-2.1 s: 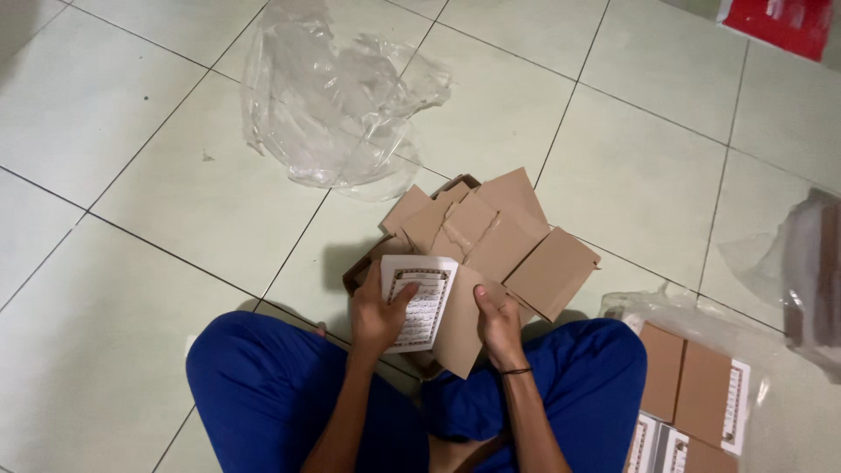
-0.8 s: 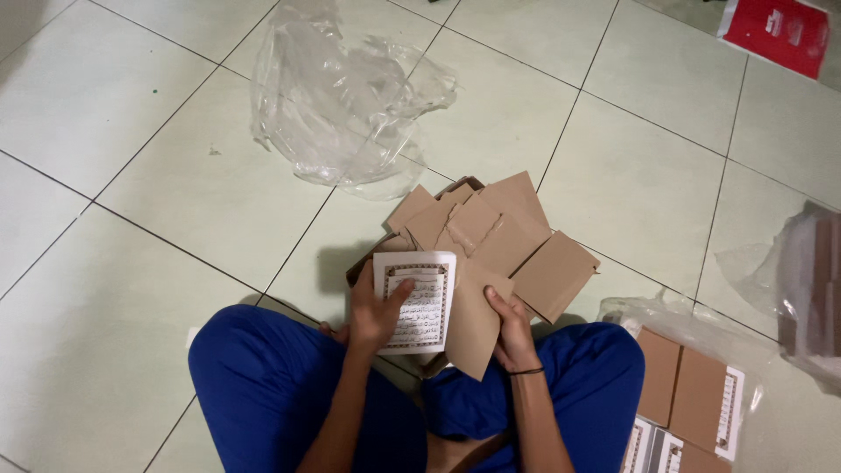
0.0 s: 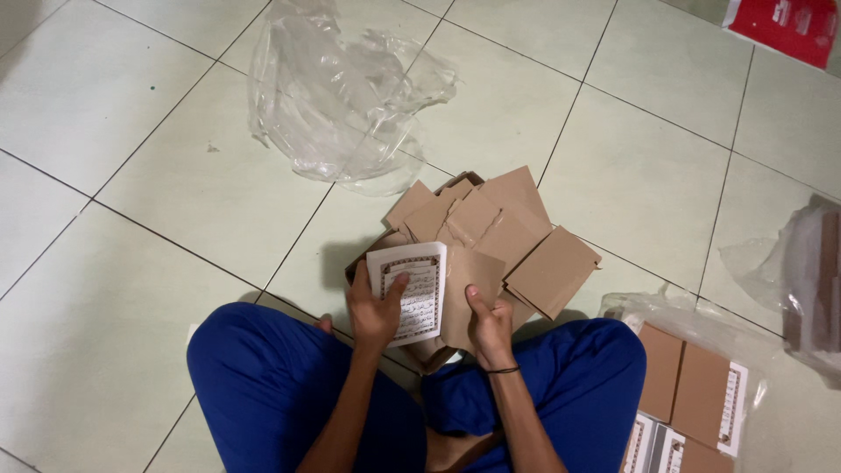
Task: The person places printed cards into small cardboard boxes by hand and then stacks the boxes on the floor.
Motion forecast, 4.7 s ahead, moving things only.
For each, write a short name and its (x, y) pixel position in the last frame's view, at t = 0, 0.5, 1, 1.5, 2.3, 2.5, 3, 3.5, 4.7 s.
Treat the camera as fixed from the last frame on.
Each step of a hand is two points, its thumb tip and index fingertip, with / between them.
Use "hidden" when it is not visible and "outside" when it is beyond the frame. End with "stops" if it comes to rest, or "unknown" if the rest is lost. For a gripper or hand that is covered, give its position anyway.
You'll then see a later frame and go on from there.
white printed booklet with ornate border: (409, 293) (406, 294) (405, 295) (384, 283) (385, 284) (387, 284) (393, 284) (399, 286) (403, 288)
brown paper cover: (472, 296) (471, 297) (472, 301) (446, 256) (446, 263) (448, 263) (455, 270) (465, 266) (475, 260)
left hand: (406, 281)/(378, 261) (405, 282)/(374, 263) (403, 282)/(383, 265) (379, 268)/(347, 266) (371, 273)/(359, 275) (378, 270)/(353, 267) (382, 271)/(362, 263) (392, 273)/(362, 267) (394, 285)/(374, 269)
right hand: (471, 294)/(463, 302) (469, 293)/(465, 300) (472, 295)/(466, 305) (467, 299)/(471, 299) (442, 302)/(447, 300) (442, 294)/(445, 316) (445, 297)/(462, 280) (455, 288)/(472, 280) (474, 280)/(485, 270)

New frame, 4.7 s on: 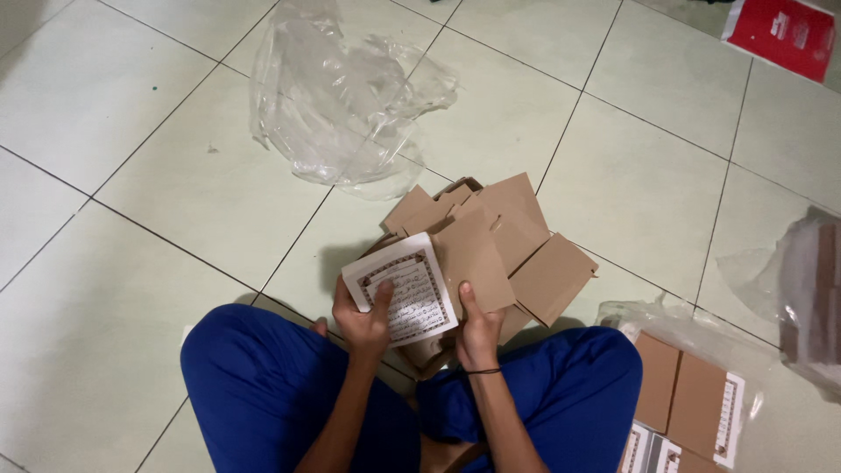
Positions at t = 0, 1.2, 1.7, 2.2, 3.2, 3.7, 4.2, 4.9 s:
white printed booklet with ornate border: (401, 292) (402, 299) (452, 305) (410, 296) (423, 281) (414, 291) stops
brown paper cover: (473, 265) (460, 265) (475, 267) (443, 266) (456, 271) (470, 295) (471, 292) (477, 297)
left hand: (391, 289)/(372, 273) (401, 310)/(375, 292) (435, 332)/(453, 311) (395, 295)/(387, 285) (418, 303)/(411, 293) (428, 304)/(398, 280) (421, 298)/(387, 280) (419, 301)/(399, 288)
right hand: (472, 285)/(484, 276) (468, 290)/(460, 296) (471, 322)/(473, 315) (442, 327)/(441, 299) (453, 322)/(461, 284) (475, 285)/(473, 312) (486, 291)/(474, 297) (486, 287)/(478, 298)

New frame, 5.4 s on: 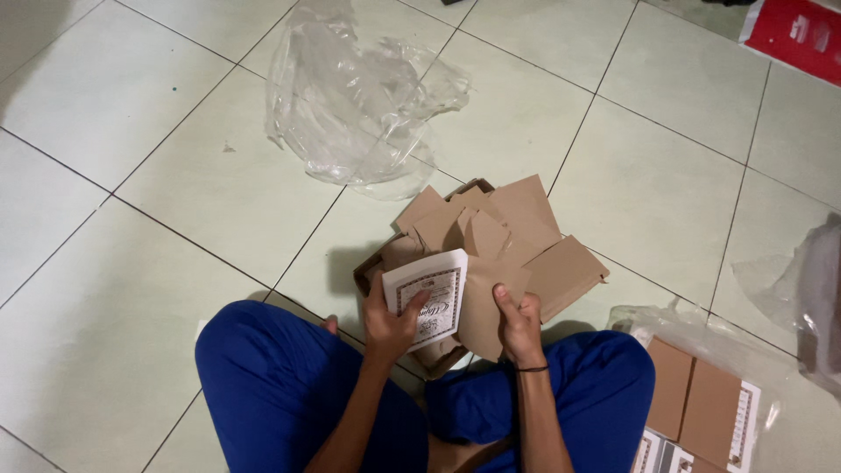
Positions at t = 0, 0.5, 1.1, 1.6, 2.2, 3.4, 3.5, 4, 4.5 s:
white printed booklet with ornate border: (427, 300) (431, 305) (411, 291) (410, 291) (409, 291) (395, 285) (392, 285) (370, 294) (307, 299)
brown paper cover: (491, 300) (492, 304) (480, 285) (480, 280) (479, 267) (484, 265) (486, 265) (511, 259) (557, 292)
left hand: (427, 302)/(409, 291) (425, 304)/(409, 290) (416, 291)/(399, 283) (411, 291)/(391, 281) (408, 294)/(389, 287) (406, 294)/(386, 299) (402, 292)/(382, 298) (380, 287)/(354, 279) (332, 280)/(310, 283)
right hand: (501, 292)/(495, 307) (504, 293)/(496, 306) (474, 308)/(480, 323) (489, 299)/(486, 327) (493, 288)/(478, 295) (481, 294)/(482, 293) (489, 289)/(492, 283) (514, 283)/(515, 277) (537, 305)/(571, 297)

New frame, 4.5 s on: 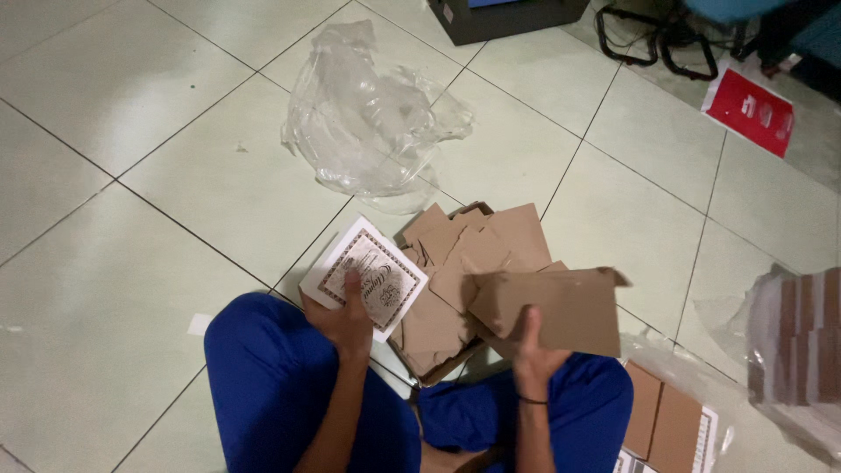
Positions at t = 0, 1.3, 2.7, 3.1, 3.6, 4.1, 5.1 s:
white printed booklet with ornate border: (365, 279) (409, 291) outside outside outside outside hidden
brown paper cover: (549, 310) (501, 294) stops
left hand: (352, 277)/(329, 279) (391, 287)/(379, 284) outside outside outside (495, 339)/(502, 330) (516, 349)/(520, 349)
right hand: (534, 318)/(564, 314) (480, 315)/(475, 318) outside outside outside (633, 433)/(637, 452) (644, 419)/(643, 414)

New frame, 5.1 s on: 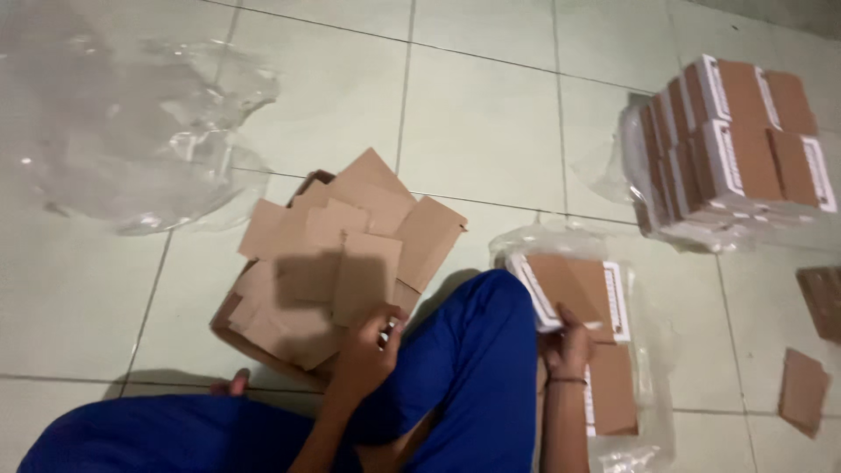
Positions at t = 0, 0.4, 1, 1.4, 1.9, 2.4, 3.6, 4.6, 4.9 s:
white printed booklet with brown paper cover: (559, 292) (537, 271) (261, 297) (300, 314) (298, 313) (292, 315) (277, 308) (260, 307) (266, 305)
left hand: (399, 330)/(404, 326) (383, 323)/(393, 316) (251, 298)/(246, 295) (281, 296)/(270, 281) (289, 302)/(270, 297) (282, 303)/(267, 303) (262, 302)/(239, 300) (248, 306)/(231, 317) (246, 307)/(230, 318)
right hand: (556, 311)/(555, 307) (565, 318)/(565, 316) (280, 341)/(296, 278) (331, 281)/(354, 314) (355, 276)/(362, 298) (356, 275)/(349, 290) (348, 277)/(360, 309) (324, 288)/(332, 316) (337, 286)/(344, 296)

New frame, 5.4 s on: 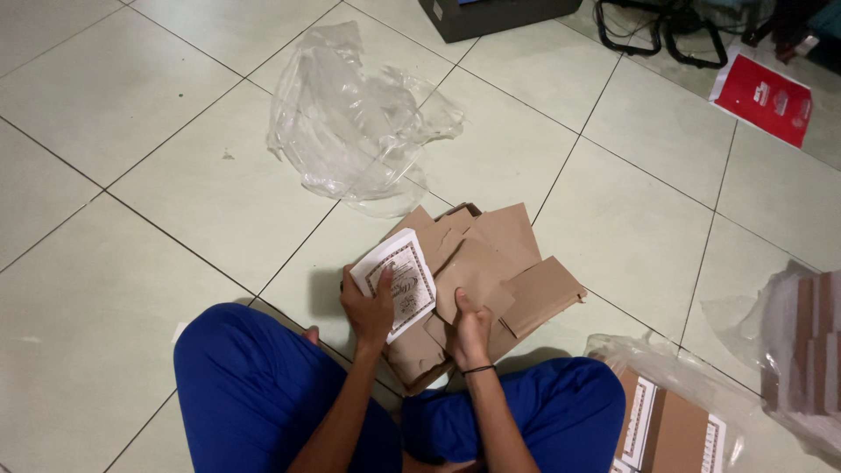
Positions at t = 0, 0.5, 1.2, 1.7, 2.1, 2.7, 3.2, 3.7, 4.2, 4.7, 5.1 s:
white printed booklet with brown paper cover: (396, 282) (392, 280) (380, 274) (462, 324) (451, 297) (431, 298) (437, 307) (426, 317) (421, 312) stops
left hand: (393, 275)/(375, 277) (390, 273)/(372, 278) (363, 266)/(342, 278) (452, 349)/(457, 315) (404, 273)/(398, 266) (415, 291)/(402, 269) (433, 300)/(419, 274) (430, 295)/(409, 274) (421, 293)/(408, 279) (422, 290)/(406, 290) (415, 284)/(403, 292)
right hand: (456, 288)/(457, 298) (451, 293)/(454, 302) (479, 293)/(481, 296) (492, 299)/(465, 296) (476, 335)/(465, 304) (437, 331)/(465, 289) (429, 328)/(461, 294) (489, 301)/(487, 325) (487, 298)/(474, 307) (490, 296)/(475, 301) (490, 286)/(477, 288)

